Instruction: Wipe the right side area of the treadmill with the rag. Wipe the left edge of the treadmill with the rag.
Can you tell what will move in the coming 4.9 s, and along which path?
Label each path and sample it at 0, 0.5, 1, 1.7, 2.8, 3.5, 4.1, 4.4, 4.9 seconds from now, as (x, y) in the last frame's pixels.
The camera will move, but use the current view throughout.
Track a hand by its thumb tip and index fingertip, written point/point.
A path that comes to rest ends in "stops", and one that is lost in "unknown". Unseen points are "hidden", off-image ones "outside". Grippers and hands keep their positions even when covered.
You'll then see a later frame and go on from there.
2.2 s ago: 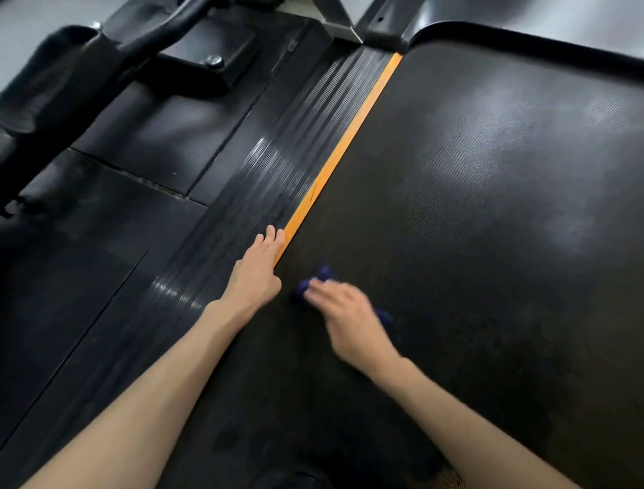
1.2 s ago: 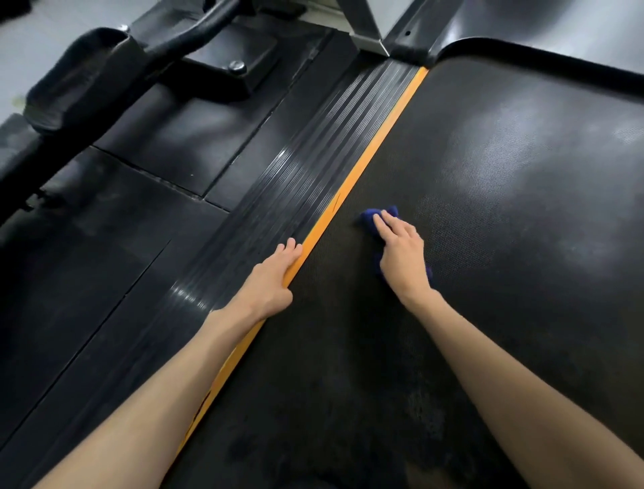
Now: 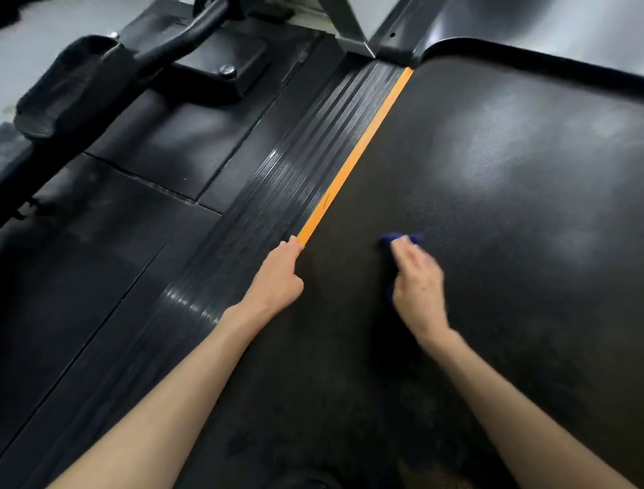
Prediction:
blue rag: (404, 262) (498, 296) (561, 315) (588, 327) outside outside outside outside outside
left hand: (285, 275)/(301, 234) (320, 276)/(344, 236) (376, 281)/(407, 245) (605, 351)/(601, 337) (629, 362)/(634, 363) (632, 259)/outside outside outside outside
right hand: (408, 277)/(399, 244) (490, 316)/(494, 278) (562, 327)/(563, 292) outside outside stops

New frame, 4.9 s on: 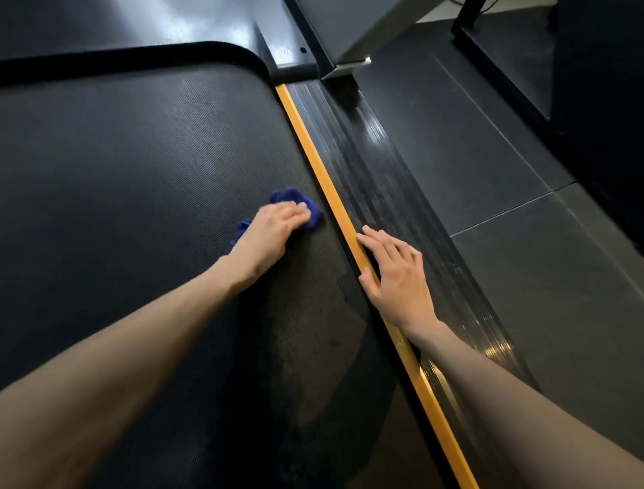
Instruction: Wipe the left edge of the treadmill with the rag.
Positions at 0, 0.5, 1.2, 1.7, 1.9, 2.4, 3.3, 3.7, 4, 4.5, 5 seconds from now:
blue rag: (282, 215) (287, 231) (310, 309) (305, 275) (311, 309) (283, 265) (329, 335) (302, 275) (313, 348) (311, 306) (316, 365)
left hand: (292, 229)/(305, 216) (284, 242)/(304, 222) (320, 347)/(348, 309) (312, 282)/(313, 254) (327, 319)/(332, 297) (294, 266)/(288, 248) (338, 358)/(351, 337) (310, 284)/(309, 258) (326, 377)/(344, 353) (317, 327)/(328, 306) (339, 392)/(362, 368)

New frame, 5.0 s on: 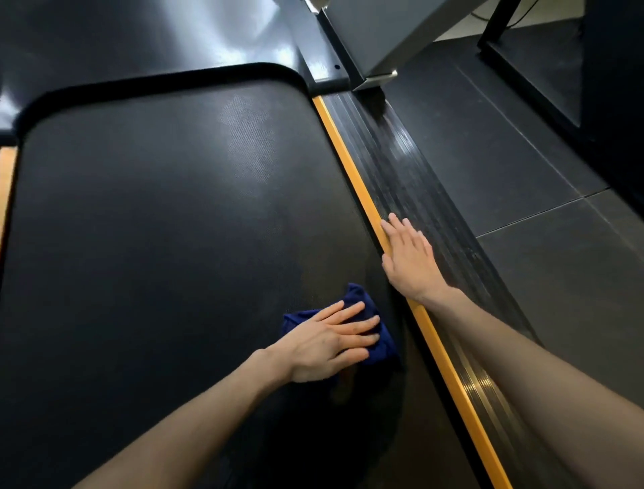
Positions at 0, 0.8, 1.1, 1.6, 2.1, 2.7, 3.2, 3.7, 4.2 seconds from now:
blue rag: (344, 327) (334, 335) (334, 349) (348, 292) (321, 303) (206, 331) (189, 277) (116, 290) (78, 381)
left hand: (364, 348)/(384, 332) (305, 377)/(306, 370) (283, 361)/(300, 355) (195, 339)/(221, 333) (155, 343)/(183, 334) (90, 360)/(118, 341) outside outside outside
right hand: (385, 254)/(384, 220) (366, 357)/(357, 345) (332, 336)/(357, 321) (340, 320)/(338, 277) (289, 312)/(303, 283) (212, 350)/(175, 324) (179, 292)/(166, 269) (123, 304)/(89, 273) (89, 391)/(46, 387)

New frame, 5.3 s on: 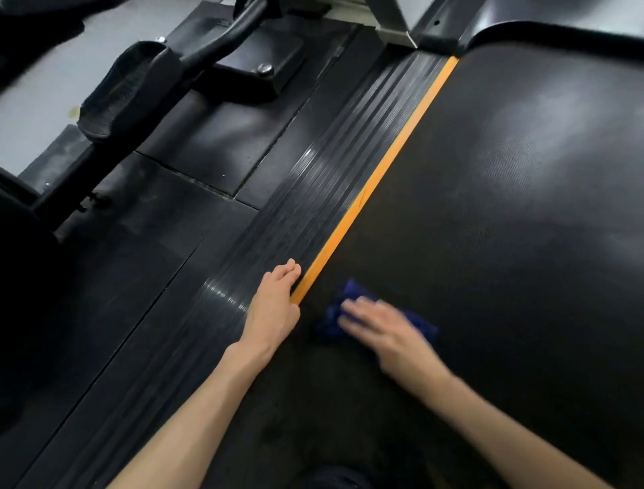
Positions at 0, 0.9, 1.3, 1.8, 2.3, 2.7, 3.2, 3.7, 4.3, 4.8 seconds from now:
blue rag: (372, 318) (455, 291) (530, 317) (541, 382) (493, 387) (548, 399) (597, 390) (536, 399) (485, 404) (569, 392)
left hand: (283, 295)/(296, 254) (287, 300)/(297, 259) (314, 306)/(299, 262) (373, 301)/(382, 255) (384, 297)/(402, 255) (367, 324)/(398, 295) (373, 322)/(402, 292) (361, 322)/(392, 287) (377, 324)/(406, 290) (430, 305)/(461, 270)
right hand: (374, 337)/(341, 316) (438, 314)/(430, 271) (532, 346)/(528, 304) (555, 425)/(536, 369) (496, 424)/(474, 375) (500, 384)/(509, 348) (594, 414)/(589, 354) (548, 424)/(511, 374) (479, 420)/(451, 380) (566, 421)/(549, 359)

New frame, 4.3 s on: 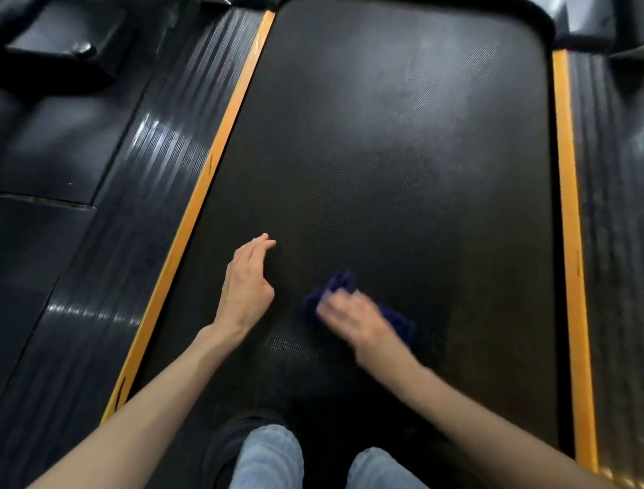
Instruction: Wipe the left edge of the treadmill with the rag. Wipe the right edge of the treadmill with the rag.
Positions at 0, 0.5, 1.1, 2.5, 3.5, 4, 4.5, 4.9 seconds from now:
blue rag: (354, 311) (409, 277) (507, 273) (495, 256) (555, 283) (567, 172) (480, 261) (476, 258)
left hand: (250, 278)/(269, 239) (290, 245)/(307, 206) (461, 248)/(482, 232) (547, 314)/(536, 250) (554, 334)/(557, 315) (624, 124)/(618, 117) (518, 321)/(531, 316) (518, 238)/(514, 223)
right hand: (353, 325)/(325, 302) (412, 300)/(392, 258) (535, 248)/(541, 215) (593, 296)/(616, 271) stops

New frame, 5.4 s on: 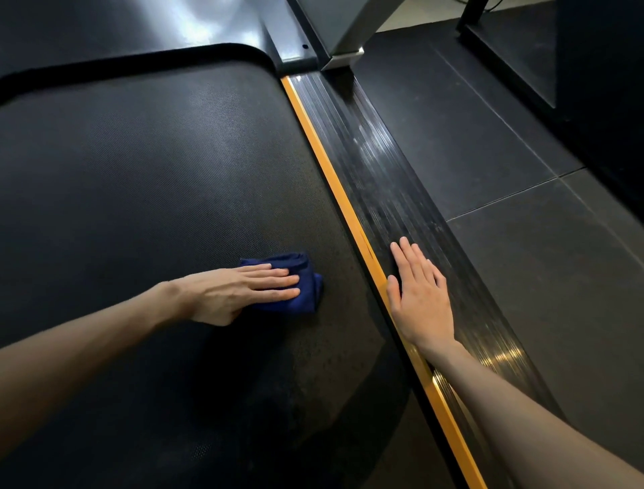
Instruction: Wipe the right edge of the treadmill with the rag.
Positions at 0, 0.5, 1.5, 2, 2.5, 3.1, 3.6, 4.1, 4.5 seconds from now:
blue rag: (282, 283) (282, 274) (292, 228) (296, 241) (280, 238) (292, 261) (311, 327) (327, 372) (308, 328)
left hand: (247, 306)/(298, 286) (278, 286)/(307, 270) (304, 231)/(321, 206) (311, 246)/(330, 218) (285, 240)/(302, 213) (301, 266)/(321, 247) (313, 342)/(338, 330) (329, 387)/(364, 370) (319, 340)/(336, 310)

